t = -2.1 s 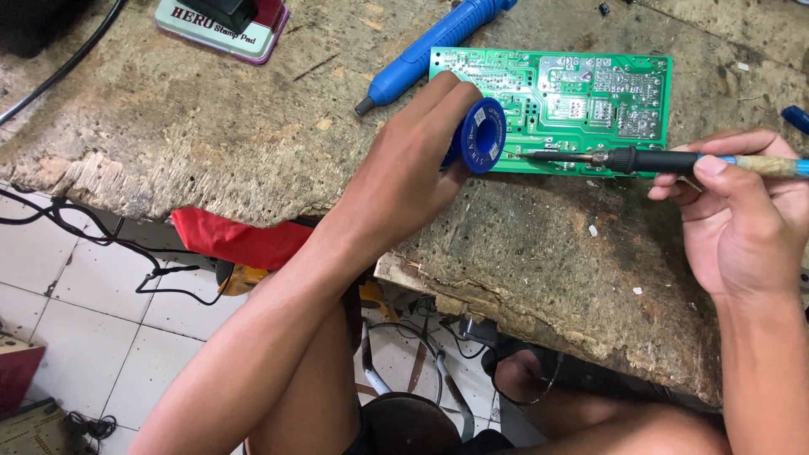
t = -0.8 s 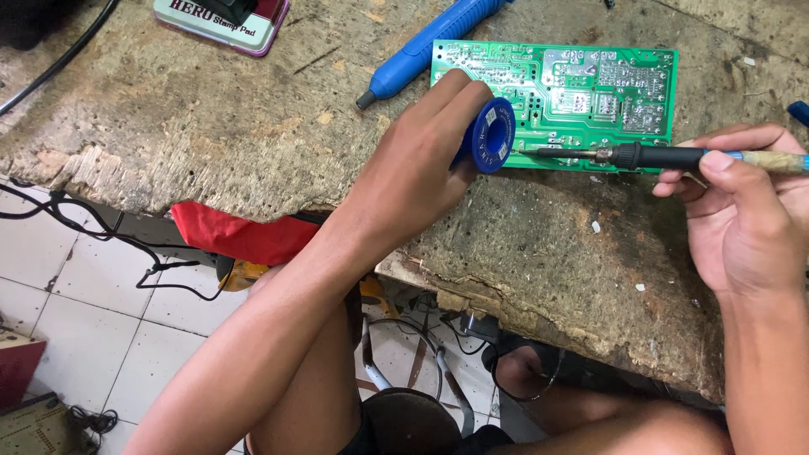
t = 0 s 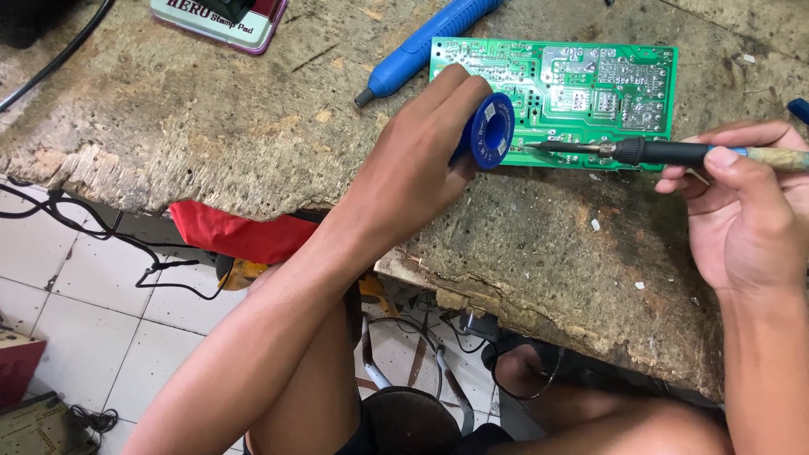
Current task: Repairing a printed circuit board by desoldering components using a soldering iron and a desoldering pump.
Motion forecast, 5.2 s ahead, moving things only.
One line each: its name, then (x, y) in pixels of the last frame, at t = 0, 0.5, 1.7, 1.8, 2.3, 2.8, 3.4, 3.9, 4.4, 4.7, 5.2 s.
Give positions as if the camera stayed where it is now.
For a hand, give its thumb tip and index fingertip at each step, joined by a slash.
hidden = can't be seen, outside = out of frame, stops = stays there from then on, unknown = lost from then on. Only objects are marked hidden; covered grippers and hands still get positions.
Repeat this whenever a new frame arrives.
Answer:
blue solder wire spool: (485, 131) (490, 133) (503, 137) (503, 137) (504, 138) (504, 140) (506, 140) (507, 142) (509, 142) (509, 143) (482, 125)
left hand: (482, 153)/(480, 122) (478, 158)/(485, 120) (488, 157)/(502, 117) (488, 155)/(503, 118) (488, 157)/(504, 117) (491, 158)/(504, 118) (494, 153)/(505, 119) (485, 159)/(506, 119) (488, 155)/(505, 121) (487, 157)/(504, 123) (467, 146)/(480, 114)

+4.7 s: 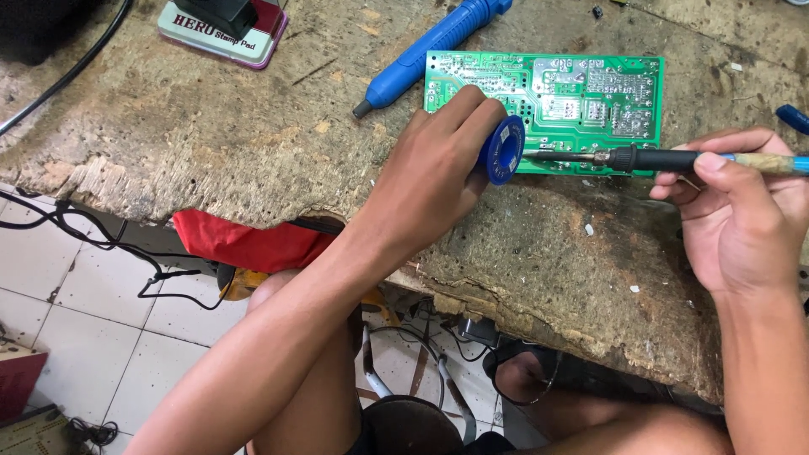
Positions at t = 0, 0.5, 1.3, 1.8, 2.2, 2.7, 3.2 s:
soldering iron with black grip: (656, 159) (657, 161) (677, 154) (775, 133) outside outside outside
blue solder wire spool: (501, 150) (474, 133) (446, 117) (307, 38) (346, 67) (319, 71) (319, 71)
blue desoldering pump: (432, 47) (432, 47) (432, 47) (432, 47) (432, 47) (490, 13) outside
left hand: (480, 165)/(495, 132) (460, 155)/(471, 123) (444, 141)/(446, 93) (320, 55)/(295, 36) (378, 55)/outside (512, 5)/(467, 1) outside
right hand: (703, 160)/(713, 154) (704, 160)/(714, 153) (724, 159)/(736, 149) outside outside outside outside

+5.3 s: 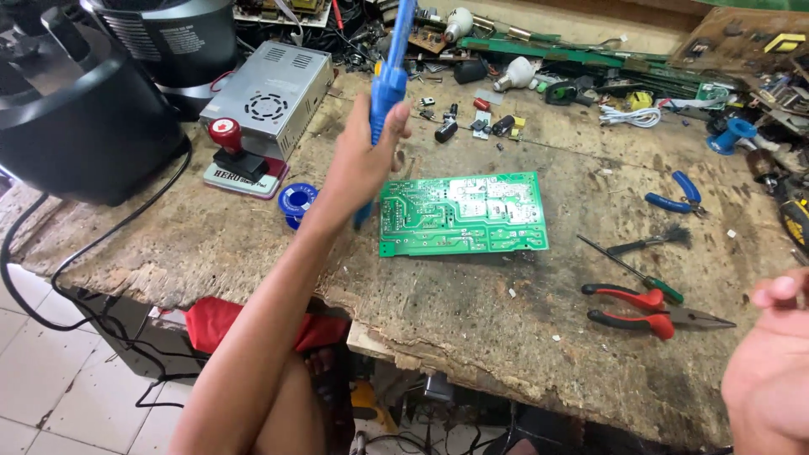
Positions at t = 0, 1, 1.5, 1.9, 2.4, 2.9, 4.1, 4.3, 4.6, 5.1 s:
soldering iron with black grip: hidden (677, 229) (634, 229) (605, 229) (574, 229) (573, 242) (553, 242) stops
blue desoldering pump: (383, 114) (397, 149) (428, 153) (420, 161) (415, 163) (408, 160) (404, 159) stops
left hand: (406, 107)/(402, 107) (396, 131)/(420, 154) (387, 136)/(431, 143) (414, 143)/(418, 132) (387, 136)/(419, 128) (379, 128)/(399, 136) (371, 133)/(388, 115) (371, 132)/(386, 112) (371, 134)/(388, 119) (366, 136)/(388, 134)
right hand: outside (718, 267)/(715, 242) unknown

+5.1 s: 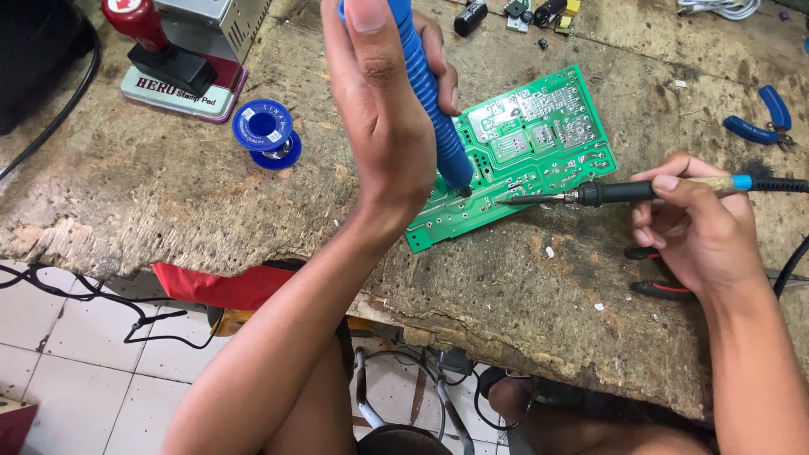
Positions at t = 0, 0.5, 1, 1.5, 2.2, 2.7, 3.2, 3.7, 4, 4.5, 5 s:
soldering iron with black grip: (618, 192) (623, 193) (627, 196) (628, 196) (629, 195) (657, 188) outside outside outside (753, 271) outside
blue desoldering pump: (418, 68) (430, 86) (485, 118) (496, 135) (495, 116) (451, 94) (464, 94) (499, 353) (478, 393) (523, 384) (410, 79)
left hand: (362, 12)/(404, 11) (381, 64)/(430, 31) (463, 129)/(473, 72) (492, 158)/(469, 98) (492, 120)/(487, 86) (416, 85)/(433, 35) (499, 154)/(480, 80) (514, 342)/(501, 345) (519, 378)/(483, 380) (570, 373)/(548, 379) unknown
right hand: (655, 181)/(643, 187) (659, 184)/(649, 188) (666, 185)/(653, 191) (663, 186)/(653, 191) (666, 187)/(656, 191) (702, 179)/(689, 184) outside outside outside outside/(761, 352) outside

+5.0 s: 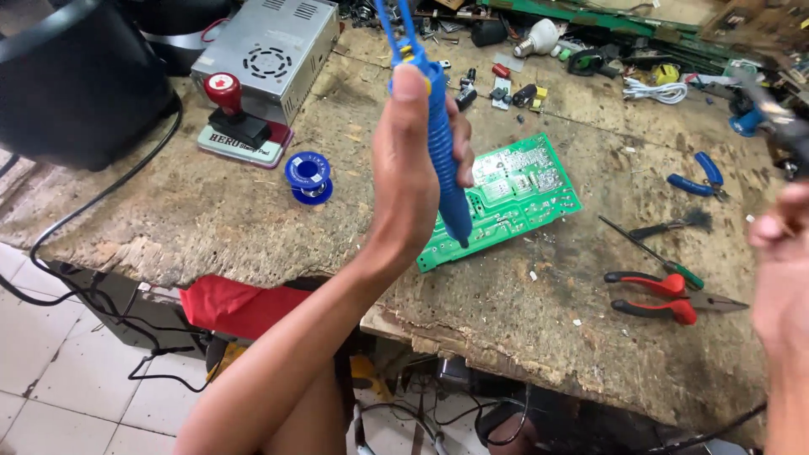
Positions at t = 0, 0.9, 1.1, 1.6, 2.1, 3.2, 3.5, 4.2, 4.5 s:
soldering iron with black grip: (794, 136) (575, 229) (576, 227) (575, 229) (576, 228) (575, 229) (574, 229) (577, 229) (590, 228)
blue desoldering pump: (436, 126) (429, 105) (427, 106) (414, 109) (416, 112) (421, 126) (438, 129) (463, 129) (467, 131)
left hand: (407, 90)/(455, 120) (406, 92)/(442, 113) (407, 91)/(439, 111) (392, 92)/(427, 113) (393, 96)/(429, 115) (388, 126)/(436, 129) (409, 127)/(455, 133) (444, 126)/(471, 139) (452, 131)/(479, 136)
right hand: outside/(802, 191) (609, 223)/(598, 226) (608, 223)/(598, 224) (608, 223)/(599, 226) (605, 225)/(597, 227) (602, 225)/(597, 226) (603, 226)/(597, 226) (605, 228)/(598, 228) (624, 224)/(613, 225)

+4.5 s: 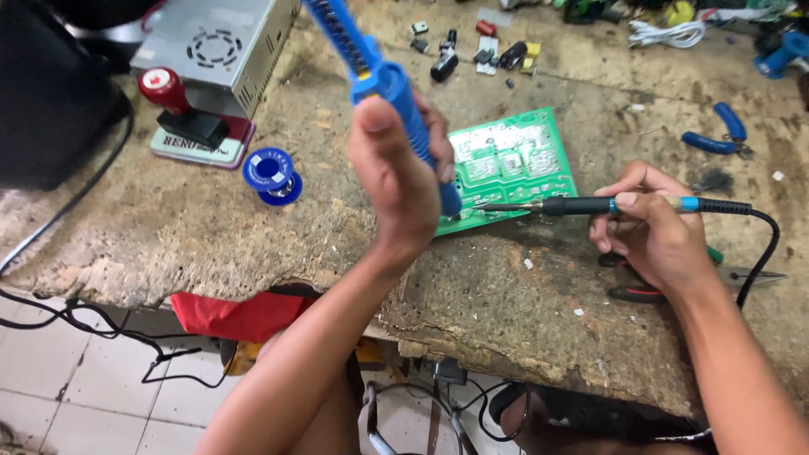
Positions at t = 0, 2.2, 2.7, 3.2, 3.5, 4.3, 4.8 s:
soldering iron with black grip: (582, 206) hidden (564, 206) (560, 209) stops
blue desoldering pump: (404, 116) (289, 115) (326, 108) (333, 113) (327, 115) stops
left hand: (376, 120)/(427, 118) (215, 90)/(321, 110) (278, 105)/(359, 111) (283, 103)/(363, 115) (277, 106)/(358, 114) (268, 107)/(353, 115) (268, 107)/(352, 115)

